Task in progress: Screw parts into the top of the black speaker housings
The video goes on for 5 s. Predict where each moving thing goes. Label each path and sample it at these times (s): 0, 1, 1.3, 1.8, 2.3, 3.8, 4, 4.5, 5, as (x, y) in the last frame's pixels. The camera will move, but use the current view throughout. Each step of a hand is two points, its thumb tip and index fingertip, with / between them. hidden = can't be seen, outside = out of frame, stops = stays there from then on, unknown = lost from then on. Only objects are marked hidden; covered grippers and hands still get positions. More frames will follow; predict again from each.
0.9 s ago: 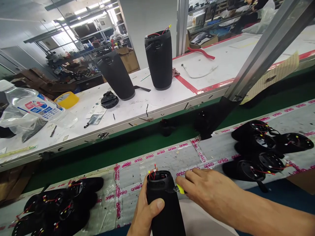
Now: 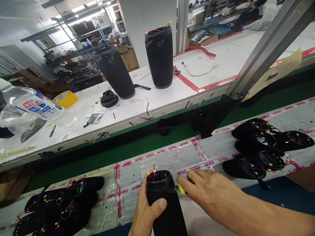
yellow and black utility knife: (182, 189) (183, 191) (182, 191) (186, 174) (182, 187) (186, 173) (191, 186) (186, 167) (185, 187)
black speaker housing: (165, 205) (166, 206) (166, 206) (167, 203) (167, 204) (170, 201) (173, 201) (169, 204) (169, 204)
left hand: (164, 198)/(159, 172) (167, 200)/(155, 172) (169, 196)/(154, 172) (161, 190)/(159, 169) (168, 193)/(158, 168) (169, 183)/(160, 167) (168, 184)/(160, 167) (166, 189)/(164, 170) (172, 191)/(156, 166)
right hand: (202, 192)/(182, 184) (198, 190)/(185, 191) (195, 188)/(186, 188) (180, 178)/(183, 180) (182, 184)/(183, 186) (177, 178)/(173, 165) (176, 174)/(174, 166) (178, 171)/(177, 167) (184, 183)/(184, 186)

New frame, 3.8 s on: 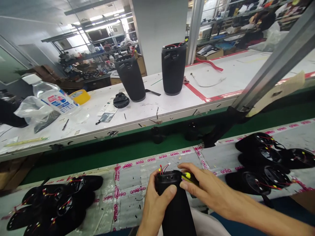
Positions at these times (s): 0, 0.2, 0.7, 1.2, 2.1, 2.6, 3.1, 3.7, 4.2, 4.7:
yellow and black utility knife: (190, 178) (195, 192) (191, 173) (189, 192) (189, 194) (191, 185) (188, 191) (184, 192) (187, 193) (183, 193)
black speaker housing: (174, 205) (175, 206) (171, 208) (173, 208) (175, 208) (175, 207) (174, 206) (172, 205) (173, 207) (167, 205)
left hand: (174, 185)/(164, 170) (173, 187)/(164, 170) (171, 191)/(168, 174) (177, 194)/(160, 169) (178, 194)/(162, 173) (175, 188)/(163, 171) (177, 189)/(161, 170) (174, 190)/(159, 171) (175, 193)/(160, 172) (173, 196)/(157, 172)
right hand: (182, 182)/(177, 169) (180, 179)/(177, 171) (183, 176)/(181, 172) (188, 188)/(188, 191) (197, 193)/(195, 199) (187, 187)/(188, 187) (187, 189)/(190, 192) (186, 192)/(186, 191) (186, 190)/(191, 194) (182, 189)/(181, 191)

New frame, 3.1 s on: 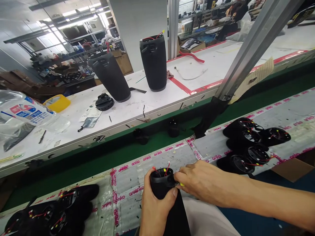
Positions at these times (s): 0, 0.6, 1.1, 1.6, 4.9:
black speaker housing: (169, 203) (167, 202) (168, 204) (161, 205) (112, 190)
black speaker housing: (141, 136) (141, 136) (141, 136) (141, 136) (162, 174)
left hand: (171, 186)/(155, 169) (168, 187)/(153, 171) (170, 190)/(154, 172) (168, 193)/(151, 171) (155, 169)/(154, 158)
right hand: (181, 183)/(184, 185) (181, 186)/(180, 186) (181, 184)/(185, 188) (176, 185)/(176, 186) unknown

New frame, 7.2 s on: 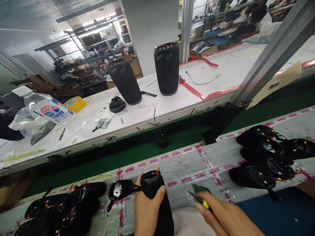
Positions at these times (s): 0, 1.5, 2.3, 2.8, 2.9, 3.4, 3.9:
yellow and black utility knife: hidden (186, 197) (191, 183) (186, 184) (193, 197) (193, 213) (197, 194)
black speaker housing: (157, 203) (169, 215) (167, 212) (168, 213) (167, 212) (172, 209) (169, 210)
left hand: (161, 183)/(148, 174) (180, 204)/(169, 178) (176, 202)/(165, 179) (169, 199)/(164, 177) (169, 200)/(165, 177) (164, 194)/(166, 176) (179, 199)/(160, 174)

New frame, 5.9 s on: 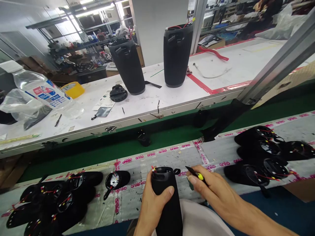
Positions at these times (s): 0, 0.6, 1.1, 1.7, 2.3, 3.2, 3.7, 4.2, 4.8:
yellow and black utility knife: (200, 177) (153, 153) (136, 144) (176, 151) (189, 180) (190, 185) (200, 180) (191, 174) (186, 181)
black speaker housing: (167, 201) (141, 177) (129, 175) (130, 172) stops
black speaker housing: (144, 137) (144, 137) (137, 140) (164, 171) (168, 194) (170, 199) (170, 197) (176, 197) (169, 198)
left hand: (169, 185)/(155, 168) (145, 178)/(134, 172) (138, 181)/(132, 172) (149, 164)/(157, 156) (170, 190)/(168, 168) (175, 195)/(159, 169) (177, 192)/(161, 169) (170, 193)/(171, 170) (169, 191)/(168, 170)

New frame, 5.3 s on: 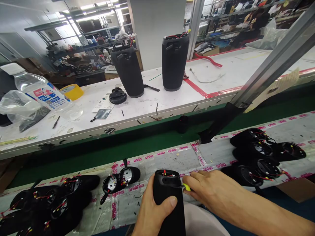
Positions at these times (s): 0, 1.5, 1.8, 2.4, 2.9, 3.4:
yellow and black utility knife: (187, 187) (182, 168) (187, 187) (177, 188) (191, 184) (177, 185)
left hand: (175, 195)/(166, 172) (159, 186)/(165, 168) (160, 186)/(157, 166) (167, 191)/(156, 168) (171, 190)/(155, 170) (162, 186)/(150, 168)
right hand: (189, 188)/(189, 189) (177, 175)/(176, 173) (192, 187)/(180, 187) (194, 188)/(182, 189) (192, 192)/(182, 191) (175, 184)/(177, 187)

